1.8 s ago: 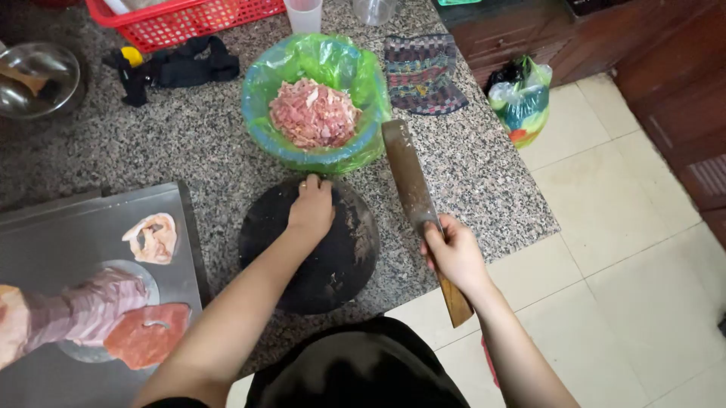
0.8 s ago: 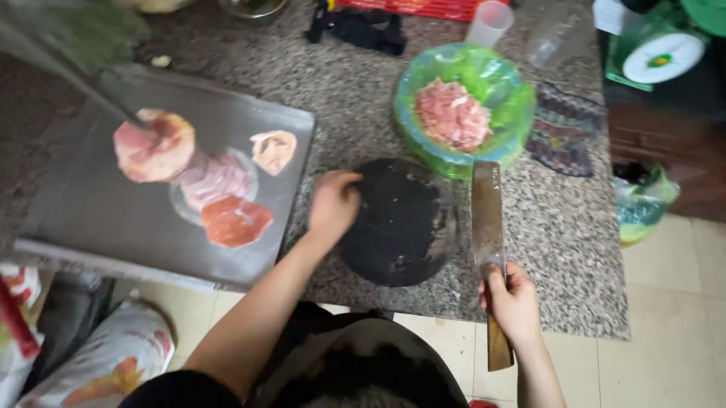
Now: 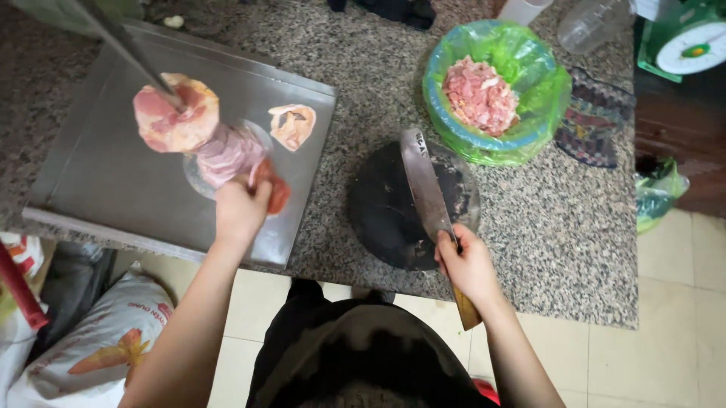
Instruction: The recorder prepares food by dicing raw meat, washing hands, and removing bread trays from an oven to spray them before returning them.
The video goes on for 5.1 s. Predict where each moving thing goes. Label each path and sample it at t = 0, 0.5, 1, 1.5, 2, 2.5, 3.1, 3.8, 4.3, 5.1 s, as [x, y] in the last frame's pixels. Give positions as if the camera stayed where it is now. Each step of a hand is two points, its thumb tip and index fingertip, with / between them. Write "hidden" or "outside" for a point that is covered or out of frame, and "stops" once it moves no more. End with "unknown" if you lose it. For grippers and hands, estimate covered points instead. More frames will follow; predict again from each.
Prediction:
cleaver with wooden handle: [437, 221] [451, 242] [445, 232] [435, 235] [431, 232] [425, 228] [420, 233] [413, 216] [411, 207] [408, 221]
red slice of raw meat: [268, 187] [383, 177] [378, 194] [381, 201] [371, 202] [366, 211] [355, 207] stops
left hand: [266, 181]/[259, 191] [365, 171]/[371, 179] [398, 211]/[399, 200] [376, 227]/[385, 221] [389, 184]/[395, 175] [398, 199]/[402, 178] [402, 203]/[401, 190] [399, 191]/[395, 205] [396, 192]/[394, 198] [390, 187]/[389, 198]
right hand: [439, 235]/[439, 247] [450, 249]/[444, 258] [437, 265]/[449, 245] [428, 262]/[442, 237] [427, 260]/[437, 240] [423, 258]/[432, 236] [421, 274]/[433, 243] [414, 254]/[423, 223] [412, 237]/[419, 212] [409, 258]/[418, 229]

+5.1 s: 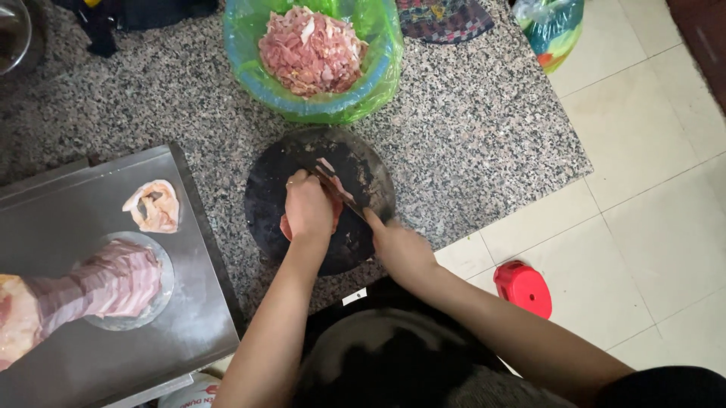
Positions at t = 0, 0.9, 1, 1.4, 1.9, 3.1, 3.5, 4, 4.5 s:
cleaver with wooden handle: [354, 207] [357, 208] [344, 191] [349, 197] [363, 195] [366, 200] [362, 191] [367, 199] [374, 199]
red slice of raw meat: [314, 209] [319, 209] [319, 207] [317, 206] [331, 192] [324, 201] [326, 197] [328, 198] [336, 196]
left hand: [320, 185]/[326, 195] [319, 186]/[323, 182] [322, 188]/[324, 184] [321, 188]/[323, 184] [331, 187]/[331, 172] [344, 185]/[339, 176] [341, 188]/[339, 179] [336, 186]/[337, 183] [339, 183]/[342, 178]
right hand: [378, 239]/[368, 207] [383, 240]/[370, 207] [368, 218]/[356, 186] [375, 227]/[363, 199] [385, 223]/[378, 198] [389, 235]/[381, 201] [383, 220]/[375, 191] [390, 231]/[382, 200] [396, 233]/[387, 202]

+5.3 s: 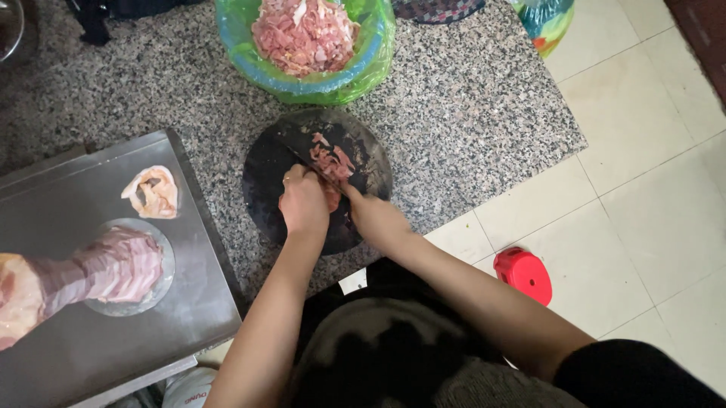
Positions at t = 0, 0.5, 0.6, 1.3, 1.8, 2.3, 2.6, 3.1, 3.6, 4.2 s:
cleaver with wooden handle: [331, 181] [355, 214] [352, 214] [314, 187] [313, 186] [311, 186] [329, 204] [340, 204] [329, 182] [348, 205]
red slice of raw meat: [315, 199] [307, 206] [304, 208] [298, 208] [296, 206] [294, 204] [294, 205] [302, 201] [313, 195] [309, 195]
left hand: [313, 186]/[315, 184] [324, 204]/[311, 191] [323, 204]/[310, 189] [312, 200]/[310, 191] [308, 200]/[304, 191] [309, 202]/[302, 193] [309, 204]/[300, 193] [305, 196]/[301, 185] [321, 192]/[316, 186] [312, 191]/[309, 187]
right hand: [355, 207]/[346, 182] [376, 237]/[378, 228] [372, 237]/[375, 229] [337, 209]/[336, 199] [339, 208]/[334, 194] [335, 205]/[331, 192] [354, 224]/[352, 213] [360, 224]/[361, 212] [349, 204]/[351, 194] [369, 232]/[369, 218]

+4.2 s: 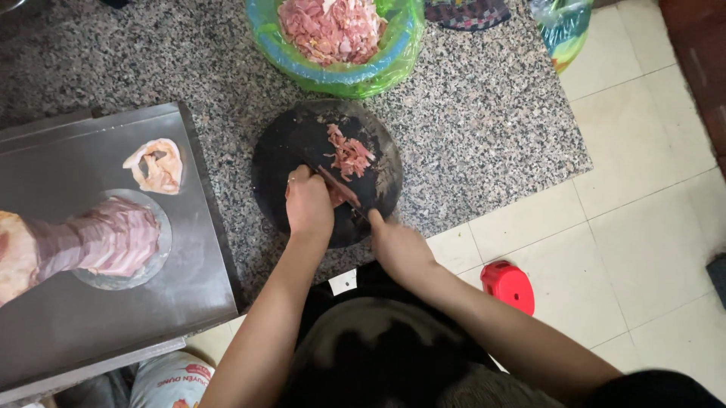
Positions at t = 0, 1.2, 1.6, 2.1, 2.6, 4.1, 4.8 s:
cleaver with wooden handle: [360, 207] [338, 184] [337, 183] [338, 184] [357, 210] [355, 204] [342, 183]
right hand: [378, 236]/[379, 223] [357, 204]/[358, 196] [356, 201]/[355, 194] [356, 203]/[356, 196] [377, 231]/[378, 223] [371, 231]/[373, 219] [358, 205]/[360, 196]

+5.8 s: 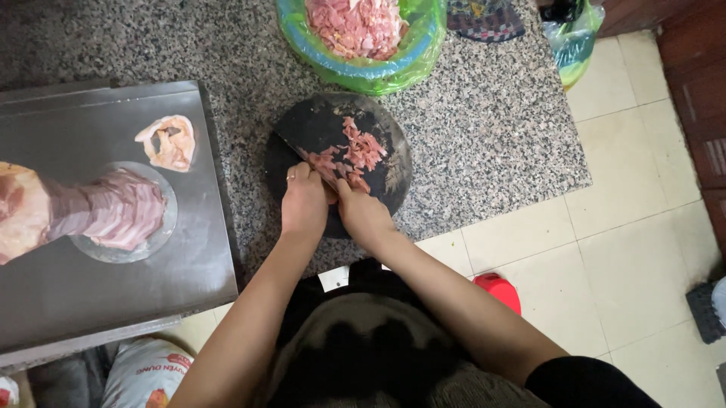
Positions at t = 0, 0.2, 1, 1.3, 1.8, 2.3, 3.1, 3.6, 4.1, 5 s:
cleaver with wooden handle: [330, 182] [348, 196] [334, 196] [326, 190] [324, 185] [331, 185] [324, 182] [357, 190] [333, 191] [330, 197]
right hand: [344, 201]/[344, 192] [362, 215]/[366, 205] [351, 217]/[353, 199] [341, 207]/[346, 203] [339, 203]/[341, 198] [345, 206]/[350, 200] [341, 202]/[342, 193] [365, 209]/[374, 202] [349, 211]/[349, 194] [345, 216]/[347, 205]

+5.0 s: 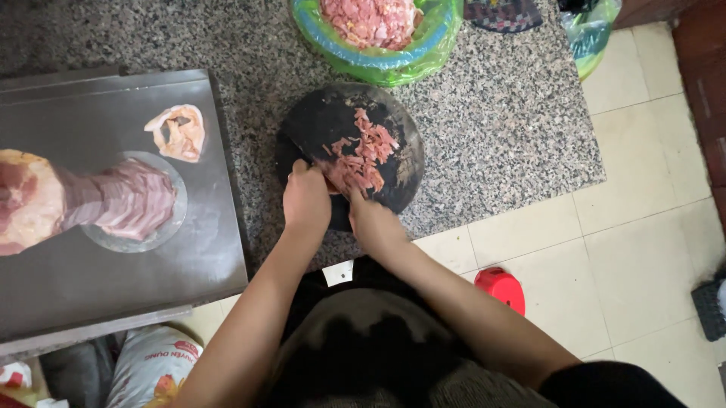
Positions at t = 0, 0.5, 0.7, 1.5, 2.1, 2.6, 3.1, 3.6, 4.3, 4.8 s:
cleaver with wooden handle: [340, 190] [340, 188] [345, 193] [355, 200] [329, 184] [326, 187] [325, 189] [319, 185] [360, 215] [348, 196]
left hand: [325, 184]/[321, 182] [321, 184]/[321, 178] [323, 184]/[319, 178] [319, 181]/[324, 182] [321, 186]/[316, 183] [321, 186]/[314, 181] [314, 185]/[309, 182] [309, 188]/[309, 182] [322, 182]/[320, 182] [325, 184]/[320, 184]
right hand: [355, 211]/[357, 199] [355, 209]/[358, 190] [360, 215]/[363, 204] [369, 218]/[377, 210] [345, 205]/[348, 196] [342, 208]/[344, 198] [344, 215]/[346, 202] [337, 206]/[339, 197] [372, 237]/[381, 234] [358, 217]/[364, 200]

